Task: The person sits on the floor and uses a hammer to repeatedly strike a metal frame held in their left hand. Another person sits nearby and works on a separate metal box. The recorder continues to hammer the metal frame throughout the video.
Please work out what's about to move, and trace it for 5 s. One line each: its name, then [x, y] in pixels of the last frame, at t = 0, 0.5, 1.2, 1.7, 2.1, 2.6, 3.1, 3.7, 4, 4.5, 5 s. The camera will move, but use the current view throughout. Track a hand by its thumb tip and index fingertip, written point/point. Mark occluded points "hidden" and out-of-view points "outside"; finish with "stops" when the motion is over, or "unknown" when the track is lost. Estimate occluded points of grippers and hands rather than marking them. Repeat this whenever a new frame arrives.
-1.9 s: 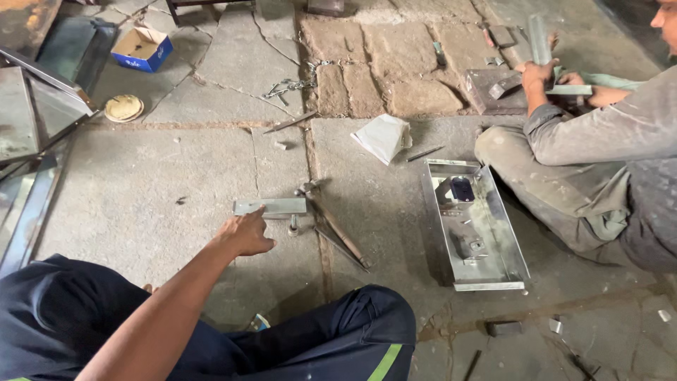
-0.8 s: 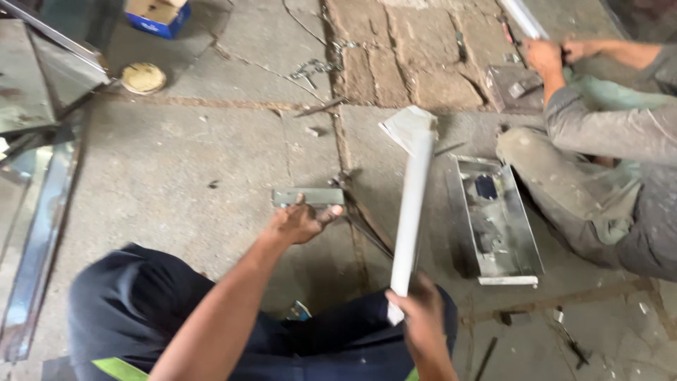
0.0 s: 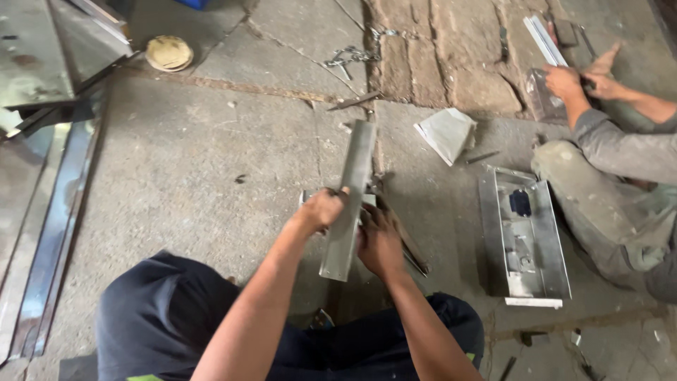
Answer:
long metal channel: [348, 199] [325, 132] [330, 138] stops
ball-peen hammer with wooden handle: [399, 228] [399, 228] [399, 228] [399, 228] [399, 228] [408, 222] [385, 232] [368, 231] [425, 234] [407, 211] [422, 217]
short metal bar with two bolts: [338, 201] [348, 208] [349, 206] [351, 207] stops
left hand: [349, 188]/[341, 204] [320, 142]/[324, 149] [349, 148]/[340, 149] [350, 147]/[342, 149] stops
right hand: [361, 233]/[359, 213] [349, 224]/[349, 214] [359, 226]/[354, 214] [359, 228]/[355, 215] [358, 227]/[355, 215] [424, 253]/[435, 241] [408, 264]/[413, 242] [391, 261]/[397, 249] [422, 258]/[432, 264] [406, 253]/[409, 242] [419, 254]/[419, 243]

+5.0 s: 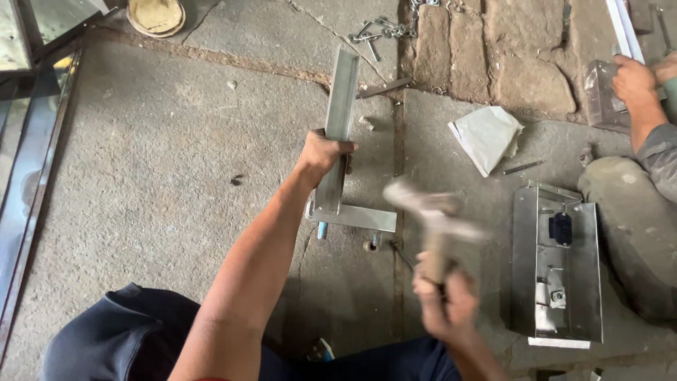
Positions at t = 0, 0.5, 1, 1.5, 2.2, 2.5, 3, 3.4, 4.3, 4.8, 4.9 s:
ball-peen hammer with wooden handle: [436, 246] [389, 255] [388, 246] [360, 240] [362, 240] [364, 240] [377, 296] [330, 296] stops
right hand: [425, 279]/[426, 266] [379, 276]/[391, 279] [383, 270]/[393, 269] [365, 270]/[374, 257] [366, 267]/[375, 269] [368, 269]/[373, 272] [384, 296]/[392, 285] [343, 307]/[348, 285] [340, 313]/[346, 287] [335, 312]/[349, 291] [335, 312]/[348, 289]

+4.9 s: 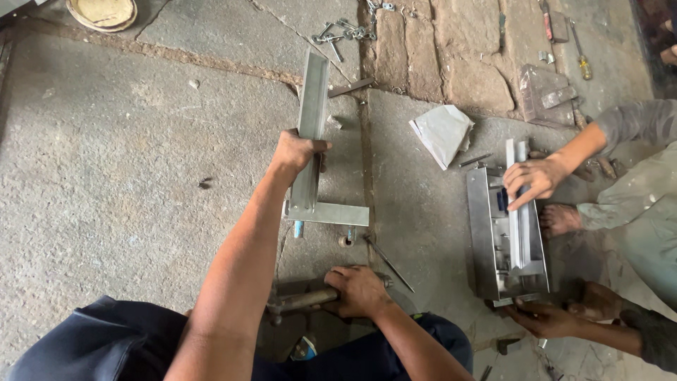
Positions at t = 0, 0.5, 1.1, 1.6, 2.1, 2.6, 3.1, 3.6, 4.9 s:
ball-peen hammer with wooden handle: [315, 297] [321, 297] [350, 240] [342, 234] stops
right hand: [320, 308]/[330, 284] [331, 304]/[332, 277] [353, 260]/[362, 246] [344, 257]/[355, 237] stops

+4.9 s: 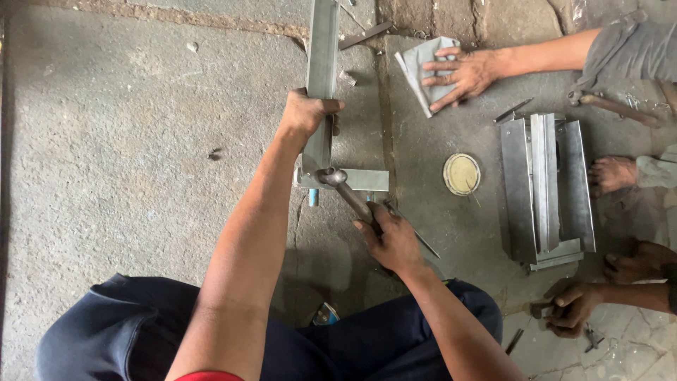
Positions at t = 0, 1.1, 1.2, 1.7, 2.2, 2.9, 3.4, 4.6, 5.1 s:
ball-peen hammer with wooden handle: [354, 202] [355, 201] [355, 201] [355, 201] [355, 201] [329, 255] [328, 257] [329, 248] [329, 247]
right hand: [357, 222]/[368, 204] [358, 222]/[367, 207] [358, 222]/[367, 207] [357, 222]/[367, 209] [357, 223]/[368, 210] [338, 262]/[342, 246] [334, 270]/[341, 256] [333, 264]/[346, 248] [333, 263]/[347, 246]

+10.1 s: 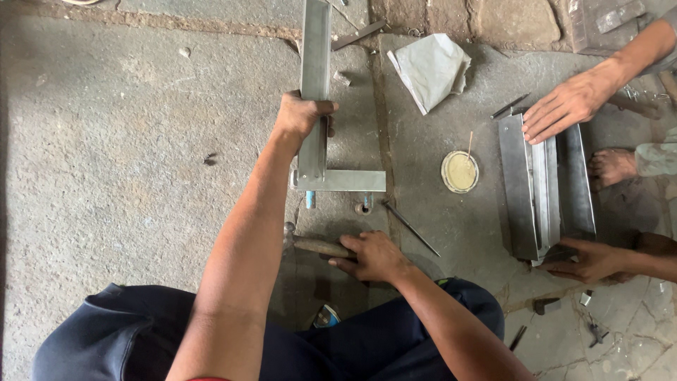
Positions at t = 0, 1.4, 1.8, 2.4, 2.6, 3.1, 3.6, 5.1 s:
ball-peen hammer with wooden handle: [327, 248] [329, 247] [361, 216] [360, 201] [354, 202] [356, 201] stops
right hand: [332, 264]/[344, 247] [333, 263]/[344, 241] [365, 236]/[379, 210] [362, 225]/[375, 201] stops

